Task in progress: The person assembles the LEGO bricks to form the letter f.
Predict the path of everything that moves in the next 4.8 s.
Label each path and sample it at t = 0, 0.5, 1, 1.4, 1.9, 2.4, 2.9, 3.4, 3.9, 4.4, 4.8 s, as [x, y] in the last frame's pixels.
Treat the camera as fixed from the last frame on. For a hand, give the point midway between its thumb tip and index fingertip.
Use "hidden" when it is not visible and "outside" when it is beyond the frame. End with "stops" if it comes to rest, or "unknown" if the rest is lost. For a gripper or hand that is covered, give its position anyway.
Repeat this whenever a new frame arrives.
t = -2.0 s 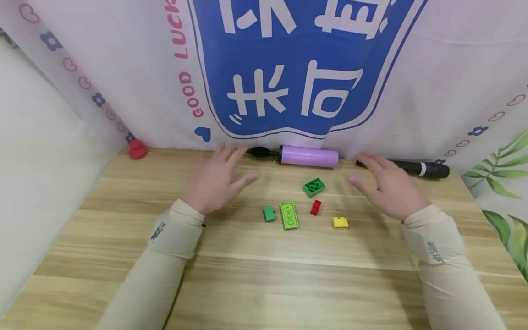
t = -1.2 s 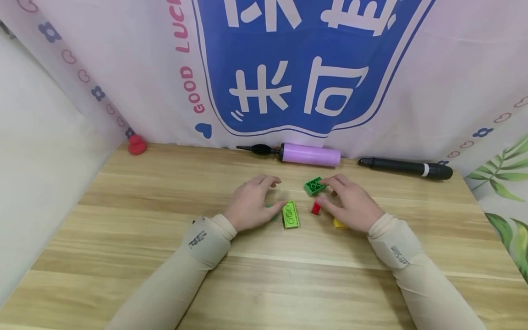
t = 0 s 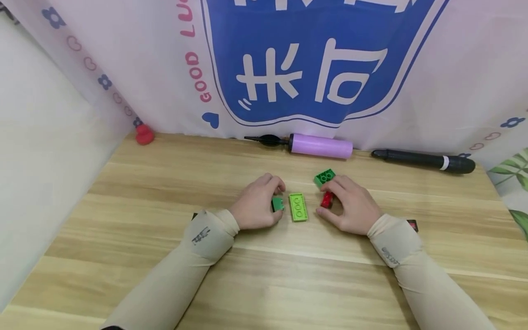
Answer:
small red LEGO brick: [328, 199] [327, 199] [328, 199] [327, 199] [326, 198] [324, 196] [322, 188] [299, 180] [289, 189] stops
right hand: [311, 200] [313, 199] [316, 199] [316, 199] [316, 199] [317, 198] [317, 191] [293, 180] [284, 190] stops

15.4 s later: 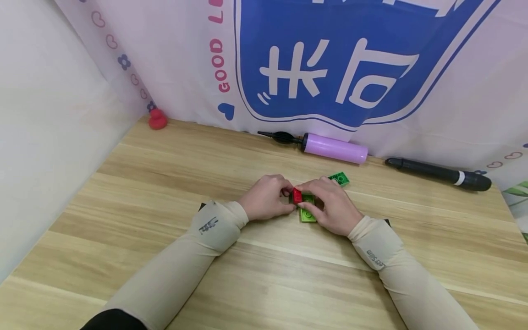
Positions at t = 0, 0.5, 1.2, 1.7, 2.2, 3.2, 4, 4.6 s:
lime green 2x4 LEGO plate: [308, 211] [308, 211] [308, 211] [308, 211] [307, 208] [319, 195] [319, 183] [329, 187]
right hand: [290, 197] [290, 197] [289, 203] [291, 207] [297, 206] [303, 192] [309, 186] [324, 187]

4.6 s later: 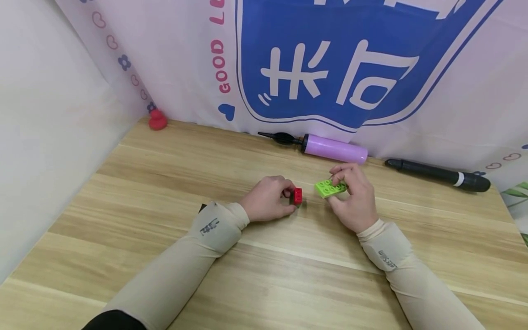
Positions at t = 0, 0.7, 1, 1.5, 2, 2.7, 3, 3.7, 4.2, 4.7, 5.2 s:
lime green 2x4 LEGO plate: [330, 188] [330, 189] [327, 189] [322, 182] [314, 185] [310, 184] [309, 185] stops
right hand: [325, 188] [316, 193] [314, 192] [312, 188] [305, 186] [304, 185] [303, 186] stops

